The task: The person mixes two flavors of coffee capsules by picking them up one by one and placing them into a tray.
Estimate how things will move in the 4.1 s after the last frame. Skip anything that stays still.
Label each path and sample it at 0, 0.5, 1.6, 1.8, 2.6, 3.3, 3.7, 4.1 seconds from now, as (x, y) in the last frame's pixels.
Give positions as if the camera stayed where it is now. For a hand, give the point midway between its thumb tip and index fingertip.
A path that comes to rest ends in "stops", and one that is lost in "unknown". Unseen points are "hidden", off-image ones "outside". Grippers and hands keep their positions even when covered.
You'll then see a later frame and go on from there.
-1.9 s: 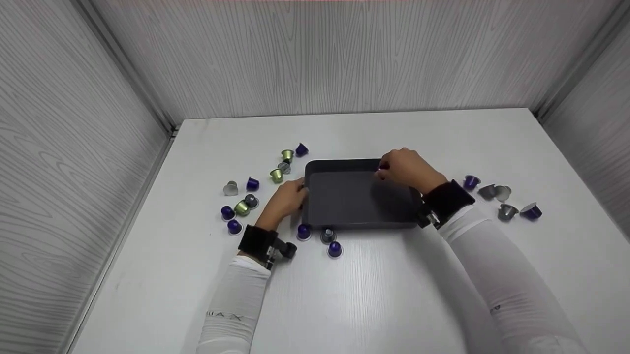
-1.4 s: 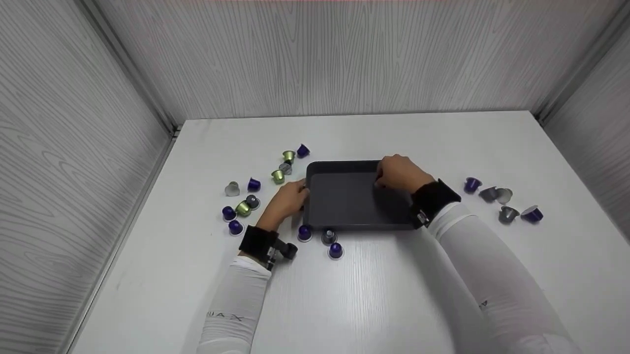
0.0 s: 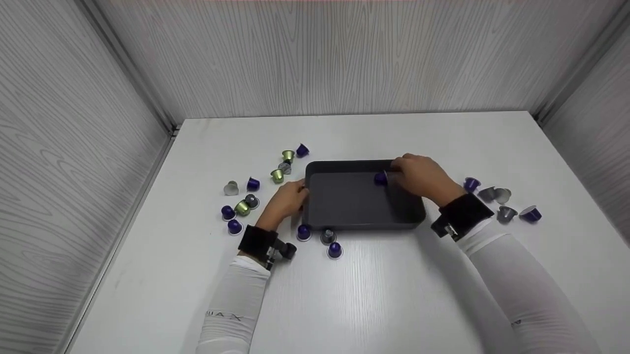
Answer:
gray coffee capsule: hidden (455, 211) (455, 211) (455, 211) (455, 211) (454, 210) (452, 203) (447, 193)
right hand: (389, 167) (401, 166) (438, 192) (439, 197) (450, 210) (451, 207) (448, 203) (440, 193)

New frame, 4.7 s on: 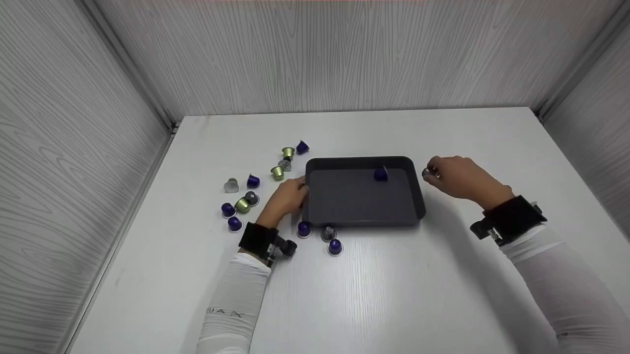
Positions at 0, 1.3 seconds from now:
gray coffee capsule: (429, 173) (386, 171)
right hand: (422, 170) (383, 173)

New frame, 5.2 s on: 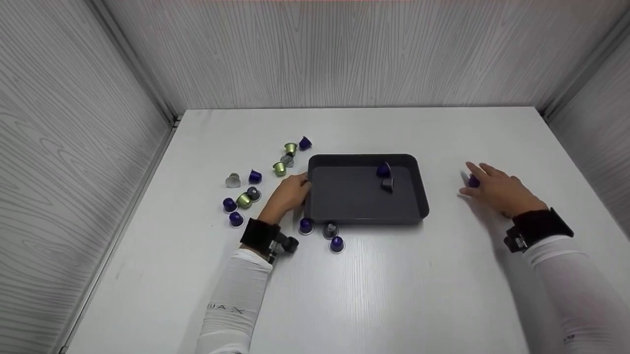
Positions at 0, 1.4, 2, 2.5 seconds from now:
purple coffee capsule: (474, 181) (463, 171) (450, 165) (433, 158)
right hand: (458, 172) (455, 167) (439, 161) (423, 154)

